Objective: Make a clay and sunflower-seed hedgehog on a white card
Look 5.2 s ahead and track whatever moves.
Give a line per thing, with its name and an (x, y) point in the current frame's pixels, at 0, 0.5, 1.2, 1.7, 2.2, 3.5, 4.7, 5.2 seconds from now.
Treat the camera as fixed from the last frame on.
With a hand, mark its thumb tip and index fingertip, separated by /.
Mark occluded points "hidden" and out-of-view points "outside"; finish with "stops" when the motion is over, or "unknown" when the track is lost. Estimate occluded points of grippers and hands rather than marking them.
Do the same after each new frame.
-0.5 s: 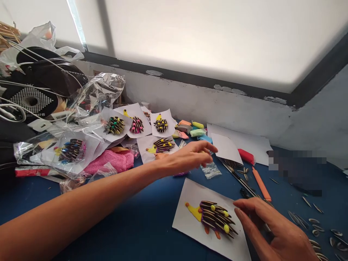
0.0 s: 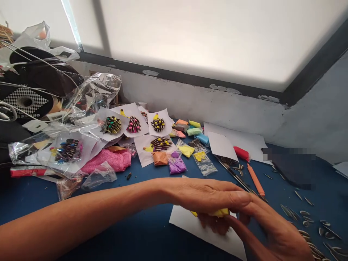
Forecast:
yellow clay lump: (219, 212) (223, 207) (226, 204) (223, 206) (238, 209) (200, 155) stops
small yellow clay piece: hidden hidden hidden hidden (249, 204) hidden hidden (216, 212)
left hand: (258, 199)/(260, 205) (262, 207)/(235, 212) (251, 202)/(240, 217) (255, 209)/(234, 218) (237, 212)/(232, 221) (201, 164)/(191, 170) stops

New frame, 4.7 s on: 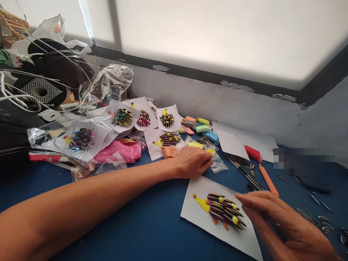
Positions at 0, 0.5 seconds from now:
right hand: (242, 210)/(236, 199) (233, 215)/(229, 208)

